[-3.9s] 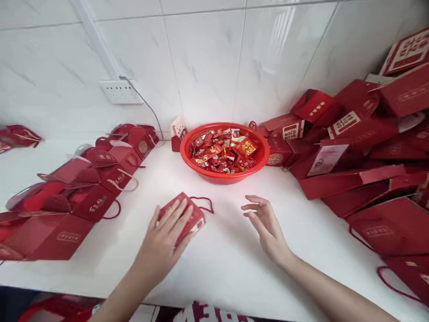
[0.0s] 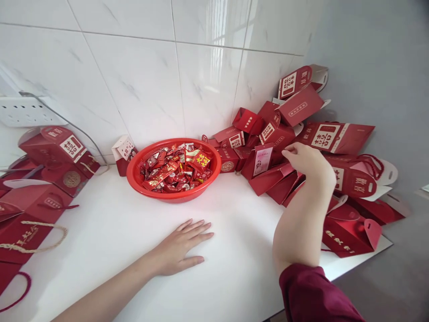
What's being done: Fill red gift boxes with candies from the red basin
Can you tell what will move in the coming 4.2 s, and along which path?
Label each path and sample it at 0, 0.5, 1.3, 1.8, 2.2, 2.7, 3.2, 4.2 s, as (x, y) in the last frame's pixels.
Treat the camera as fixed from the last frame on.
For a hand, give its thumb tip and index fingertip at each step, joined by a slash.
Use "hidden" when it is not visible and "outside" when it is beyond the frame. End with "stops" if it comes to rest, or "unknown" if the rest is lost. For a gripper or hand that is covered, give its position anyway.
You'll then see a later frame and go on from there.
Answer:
red gift box with pink wedding-couple picture: (259, 162) (259, 162) (253, 168) (255, 131) (230, 234) (184, 229) (189, 242) (186, 245)

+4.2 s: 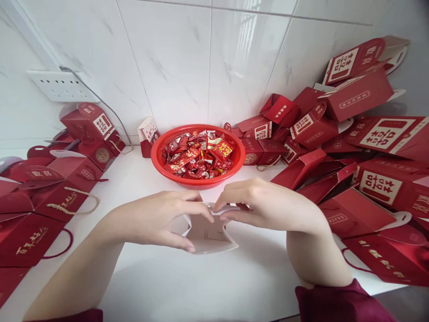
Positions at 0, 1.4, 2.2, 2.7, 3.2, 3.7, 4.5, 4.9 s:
red gift box with pink wedding-couple picture: (210, 231) (209, 215) (207, 208) (204, 211) (205, 213) (200, 202) (215, 208) (209, 213)
plain red snack packet: hidden hidden (216, 148) (227, 148) (228, 151) (199, 192) (200, 212) (200, 212)
left hand: (194, 249)/(211, 223) (199, 206)/(217, 198) (197, 213)/(212, 189) (193, 230)/(212, 198) (195, 233)/(218, 199) (190, 213)/(206, 186) (200, 216)/(201, 224) (197, 230)/(214, 210)
right hand: (222, 219)/(216, 215) (190, 180)/(188, 175) (222, 154)/(218, 143) (235, 163)/(234, 147) (236, 165)/(234, 148) (210, 193)/(204, 192) (224, 164)/(219, 170) (202, 173)/(194, 169)

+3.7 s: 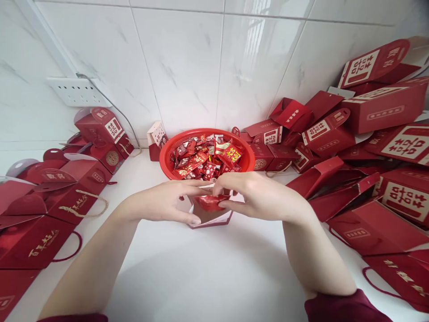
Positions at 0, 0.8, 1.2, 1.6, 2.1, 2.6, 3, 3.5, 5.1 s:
red gift box with pink wedding-couple picture: (210, 209) (225, 217) (220, 222) (219, 223) (219, 214) (222, 215) (222, 218) (218, 214) (215, 216)
plain red snack packet: (212, 202) (215, 226) (215, 226) (215, 226) (215, 226) (215, 226) (215, 226) hidden hidden
red candy packet with white dots: (210, 171) (210, 171) (209, 175) (223, 166) (229, 175) (226, 202) (228, 215) (219, 209) (218, 212)
left hand: (201, 223)/(217, 194) (212, 227)/(212, 234) (209, 242)/(227, 221) (212, 246)/(231, 216) (217, 217)/(204, 217) (220, 235)/(215, 224) (218, 238)/(206, 232) (220, 234)/(211, 230) (215, 222)/(206, 234)
right hand: (223, 202)/(216, 201) (235, 171)/(229, 176) (211, 178)/(202, 173) (222, 165)/(218, 161) (229, 183)/(217, 174) (232, 203)/(236, 202) (244, 213)/(247, 215) (234, 210)/(238, 212) (229, 210)/(228, 222)

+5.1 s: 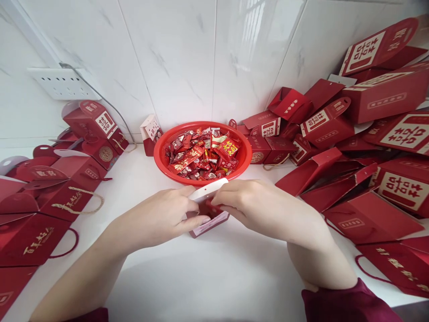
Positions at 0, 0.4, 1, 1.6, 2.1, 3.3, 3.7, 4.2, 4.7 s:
red gift box with pink wedding-couple picture: (209, 210) (224, 243) (204, 211) (204, 208) (206, 212) (207, 208) (205, 205) (199, 205) (197, 213)
small red candy packet with white lettering: hidden hidden hidden hidden (211, 171) (235, 203) (206, 208) hidden hidden
left hand: (208, 217)/(200, 229) (211, 267)/(212, 250) (201, 233)/(212, 205) (200, 231)/(208, 206) (203, 236)/(216, 206) (202, 229)/(192, 213) (202, 223)/(192, 217) (196, 208)/(198, 179) (193, 196)/(196, 200)
right hand: (223, 204)/(221, 217) (241, 174)/(232, 179) (220, 180)/(214, 179) (227, 164)/(217, 165) (216, 182)/(210, 180) (247, 191)/(244, 189) (220, 198)/(217, 213) (210, 201)/(198, 180) (210, 195)/(214, 194)

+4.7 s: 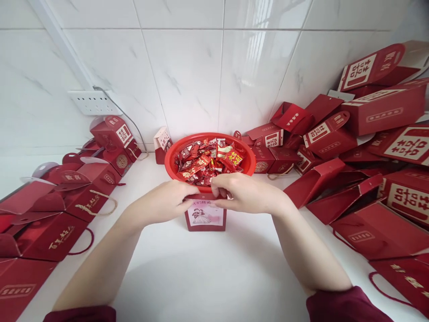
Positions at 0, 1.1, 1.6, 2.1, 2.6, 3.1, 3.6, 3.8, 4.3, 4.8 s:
red gift box with pink wedding-couple picture: (206, 212) (129, 191) (146, 153) (148, 148) (151, 143) stops
red gift box with slot window and white flap: (314, 182) (314, 182) (314, 182) (314, 182) (314, 182) (318, 180) (302, 170) (298, 182) (229, 224) (222, 219)
left hand: (201, 200)/(203, 204) (122, 186)/(106, 202) (147, 146)/(138, 151) unknown
right hand: (216, 199)/(220, 198) (226, 177)/(222, 179) (254, 161)/(248, 162) (265, 155)/(259, 156) (305, 145)/(300, 148) (341, 157)/(332, 160) (321, 166)/(315, 166) (330, 165)/(316, 166) (248, 195)/(235, 203) (232, 225)/(220, 217)

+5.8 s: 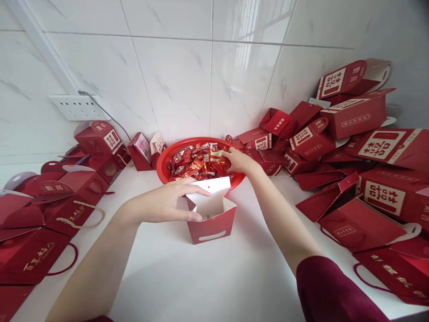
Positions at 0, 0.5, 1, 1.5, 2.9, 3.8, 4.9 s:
red snack packet with yellow print: (227, 160) (245, 155) (214, 201) (214, 211) hidden hidden hidden
left hand: (204, 218)/(212, 196) (206, 219)/(215, 196) (205, 215)/(216, 200) (204, 216)/(217, 194) (200, 224)/(211, 214) (194, 203)/(188, 213) (196, 203)/(191, 211)
right hand: (229, 170)/(220, 157) (238, 158)/(240, 145) (217, 206)/(220, 206) (210, 217)/(214, 214) (214, 178)/(216, 181) (217, 170)/(214, 167) (221, 166)/(221, 171)

